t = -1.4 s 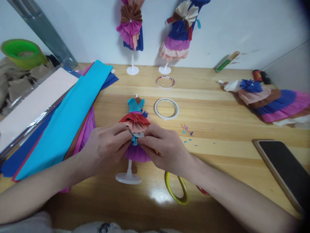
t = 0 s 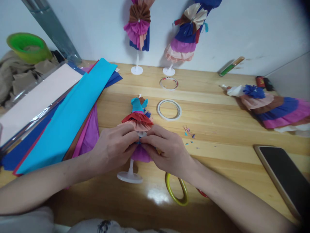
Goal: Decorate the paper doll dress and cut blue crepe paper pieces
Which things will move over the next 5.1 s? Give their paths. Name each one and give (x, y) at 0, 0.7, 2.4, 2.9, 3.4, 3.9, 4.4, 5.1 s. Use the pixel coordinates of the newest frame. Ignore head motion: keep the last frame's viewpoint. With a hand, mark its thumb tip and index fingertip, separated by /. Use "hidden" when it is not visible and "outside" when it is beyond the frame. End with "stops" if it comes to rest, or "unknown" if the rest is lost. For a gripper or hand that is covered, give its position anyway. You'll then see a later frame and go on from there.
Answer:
tiered ruffled paper dress with turquoise bodice on white mannequin stand: (138, 127) (139, 127) (137, 129) (137, 129) (137, 128) (137, 128) (137, 133) (136, 136)
right hand: (146, 142)/(140, 145) (145, 143)/(138, 140) (145, 140)/(148, 149) (142, 143)/(143, 149) (144, 139)/(148, 149) (146, 140)/(147, 147) (146, 158)/(144, 150) (144, 182)/(159, 181)

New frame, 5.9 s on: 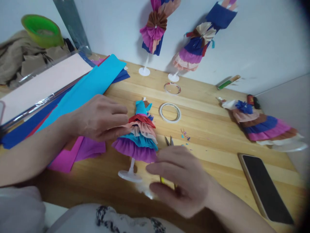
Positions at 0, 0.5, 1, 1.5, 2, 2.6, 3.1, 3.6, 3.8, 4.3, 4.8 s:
tiered ruffled paper dress with turquoise bodice on white mannequin stand: (139, 132) (137, 133) (147, 104) (156, 77) (141, 86) (152, 96) (147, 97) (152, 103) (153, 104) (153, 103) (155, 103)
left hand: (130, 130)/(118, 129) (130, 116)/(117, 120) (113, 72)/(109, 95) (149, 128)/(152, 133) (151, 127)/(152, 136) (151, 135)/(146, 140) (146, 127)/(146, 135) (149, 135)/(146, 143) (148, 136)/(145, 144) stops
right hand: (152, 179)/(148, 177) (131, 176)/(129, 173) (150, 154)/(144, 150) (152, 144)/(145, 136) (148, 152)/(147, 128) (165, 127)/(166, 129) (160, 124)/(166, 122) (161, 127)/(161, 129) (157, 131)/(160, 129) (159, 130)/(160, 131) (157, 129)/(154, 129)

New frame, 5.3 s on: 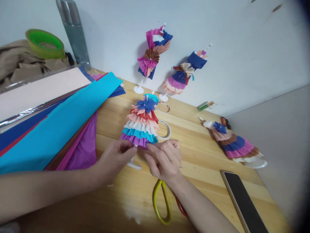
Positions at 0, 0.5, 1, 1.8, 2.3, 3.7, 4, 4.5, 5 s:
tiered ruffled paper dress with turquoise bodice on white mannequin stand: (143, 124) (139, 131) (139, 131) (138, 132) (134, 132) stops
left hand: (138, 149)/(131, 156) (137, 151)/(124, 162) (129, 142)/(129, 137) (130, 128)/(120, 134) (130, 129)/(119, 135) (132, 130)/(123, 139) (128, 136)/(126, 135) (126, 141)/(127, 133) (123, 145)/(123, 144)
right hand: (146, 151)/(146, 146) (147, 142)/(145, 141) (147, 143)/(145, 142) (151, 141)/(149, 140) (135, 142)/(132, 142) (136, 141)/(131, 138) (136, 141)/(133, 140) (136, 143)/(134, 145) (136, 145)/(133, 147)

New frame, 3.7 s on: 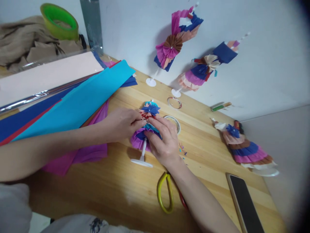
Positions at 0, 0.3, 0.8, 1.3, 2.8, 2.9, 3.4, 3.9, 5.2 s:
left hand: (145, 122)/(135, 130) (140, 127)/(138, 127) (138, 132)/(139, 124) (134, 136)/(134, 135) (135, 131)/(128, 135) (136, 131)/(129, 135) (135, 130)/(128, 133) (134, 130)/(128, 134) (135, 131)/(130, 134)
right hand: (147, 133)/(143, 130) (148, 133)/(144, 132) (147, 135)/(145, 137) (147, 137)/(144, 139) (193, 140)/(187, 138) (193, 147)/(187, 147) (186, 165)/(183, 168) (174, 153)/(170, 154) (178, 147)/(174, 147)

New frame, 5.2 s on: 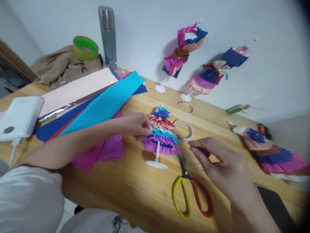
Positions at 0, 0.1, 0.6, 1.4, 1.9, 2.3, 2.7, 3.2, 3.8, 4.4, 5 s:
tiered ruffled paper dress with turquoise bodice on white mannequin stand: (160, 132) (160, 132) (162, 123) (160, 129) (159, 128) (158, 128) (157, 128) (157, 128) (155, 128) (156, 127) (158, 124)
left hand: (149, 133)/(144, 136) (150, 133)/(145, 135) (147, 133)/(148, 136) (153, 135)/(147, 137) (151, 134)/(147, 136) (152, 134)/(147, 137) (151, 134)/(146, 137) (150, 135)/(145, 139) (150, 136)/(147, 141) (148, 137)/(145, 142) (148, 140)/(158, 129)
right hand: (191, 148)/(188, 148) (189, 148)/(186, 149) (131, 134)/(128, 143) (164, 141)/(168, 152) (161, 135)/(159, 141) (159, 138)/(164, 145) (162, 141)/(163, 143) (160, 141)/(154, 120) (158, 142)/(151, 119) (157, 142)/(153, 121) (158, 142)/(154, 120)

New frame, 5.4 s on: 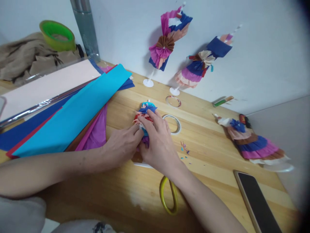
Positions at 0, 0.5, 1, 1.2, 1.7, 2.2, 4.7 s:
tiered ruffled paper dress with turquoise bodice on white mannequin stand: (143, 122) (149, 127) (148, 127) (149, 125) (149, 126) (147, 125) (133, 187)
left hand: (136, 140)/(147, 132) (138, 139)/(138, 137) (129, 137)/(133, 140) (130, 140)/(133, 140) (138, 140)/(133, 139) (130, 143)/(128, 145) unknown
right hand: (145, 141)/(138, 118) (166, 128)/(164, 114) (166, 139)/(167, 147) (151, 171)/(150, 165) (143, 167)/(134, 158) (141, 159)/(135, 158) unknown

